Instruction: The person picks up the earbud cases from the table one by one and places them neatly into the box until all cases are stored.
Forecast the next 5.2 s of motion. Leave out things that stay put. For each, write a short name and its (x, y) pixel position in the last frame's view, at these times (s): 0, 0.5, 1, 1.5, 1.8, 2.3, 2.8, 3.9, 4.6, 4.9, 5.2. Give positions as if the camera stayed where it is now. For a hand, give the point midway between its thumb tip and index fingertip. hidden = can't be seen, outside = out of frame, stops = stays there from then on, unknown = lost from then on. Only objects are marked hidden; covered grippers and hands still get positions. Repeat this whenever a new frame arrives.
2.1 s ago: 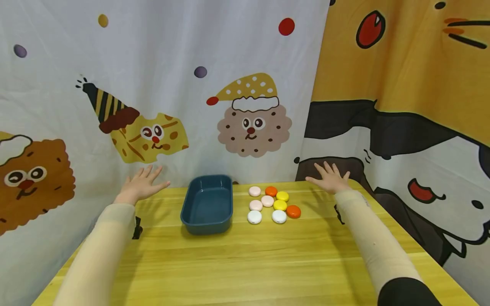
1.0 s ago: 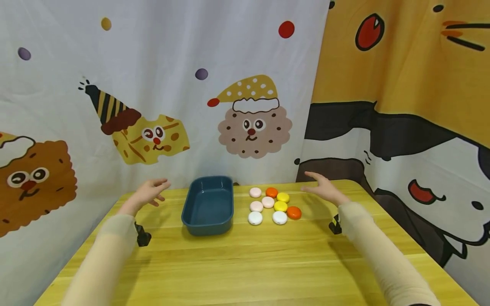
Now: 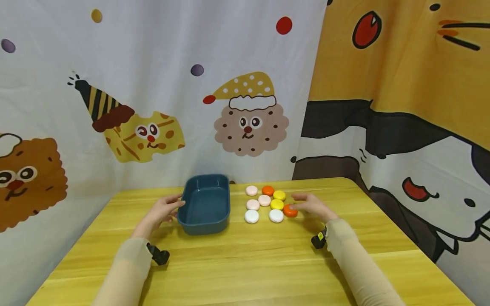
orange earbud case: (290, 211) (290, 211) (290, 211) (289, 211) (290, 211) (291, 205) (288, 194) (278, 180) (271, 175) (266, 173) (259, 171)
right hand: (292, 202) (289, 207) (289, 210) (290, 212) (289, 212) (291, 205) (289, 194) (278, 180) (271, 175) (265, 173) (259, 172)

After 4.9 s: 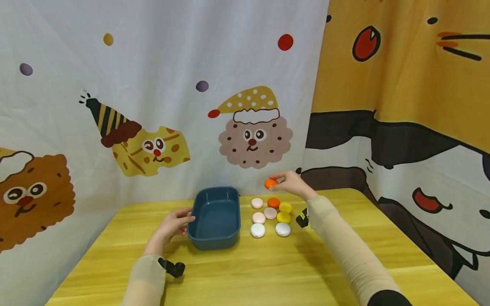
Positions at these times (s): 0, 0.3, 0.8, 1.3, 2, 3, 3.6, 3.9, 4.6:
orange earbud case: (271, 184) (264, 182) (256, 184) (249, 185) (236, 183) (228, 185) (221, 180) (218, 180) (212, 183)
right hand: (270, 184) (263, 182) (256, 185) (247, 186) (234, 184) (227, 186) (219, 182) (217, 182) (211, 184)

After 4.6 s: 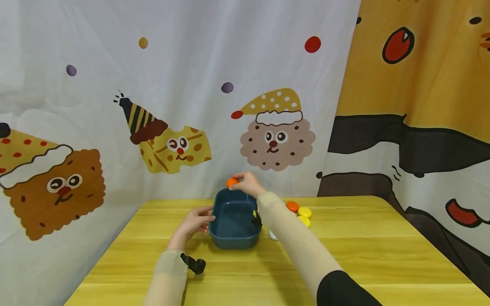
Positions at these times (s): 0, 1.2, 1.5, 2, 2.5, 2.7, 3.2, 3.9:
orange earbud case: (233, 183) (228, 189) (228, 191) (229, 195) (227, 199) (227, 200) (227, 200) (227, 206)
right hand: (231, 184) (228, 189) (227, 191) (228, 195) (227, 199) (227, 200) (227, 200) (230, 192)

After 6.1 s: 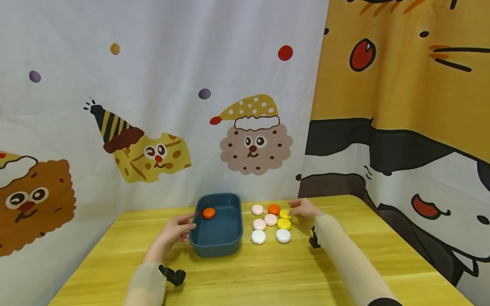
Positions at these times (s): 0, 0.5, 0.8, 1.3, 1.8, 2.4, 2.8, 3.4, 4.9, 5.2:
yellow earbud case: (285, 214) (285, 214) (285, 213) (285, 214) (285, 212) (284, 204) (285, 200) (284, 195) (262, 184) (258, 179)
right hand: (290, 210) (289, 214) (287, 215) (286, 216) (286, 214) (285, 207) (285, 202) (284, 196) (263, 185) (258, 180)

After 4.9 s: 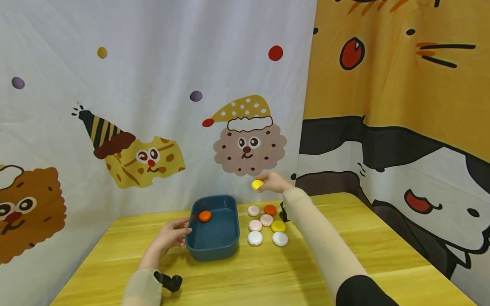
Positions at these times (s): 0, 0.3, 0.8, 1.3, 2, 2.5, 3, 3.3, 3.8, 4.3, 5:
yellow earbud case: (257, 184) (253, 180) (246, 180) (237, 182) (225, 195) (218, 199) (212, 203) (209, 206) (206, 209) (204, 209) (205, 218)
right hand: (258, 185) (253, 181) (246, 181) (237, 184) (224, 196) (218, 199) (212, 205) (209, 207) (206, 210) (203, 211) (204, 219)

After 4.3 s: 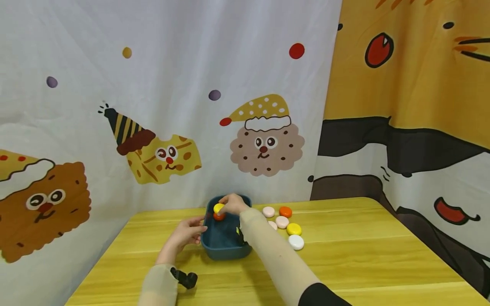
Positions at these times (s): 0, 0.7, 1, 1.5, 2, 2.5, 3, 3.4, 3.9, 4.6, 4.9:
yellow earbud case: (219, 208) (219, 217) (219, 218) (218, 221) stops
right hand: (218, 209) (219, 218) (218, 219) (218, 221) (218, 216) (230, 196) (259, 202) (278, 216) (293, 225) (296, 233) (296, 235)

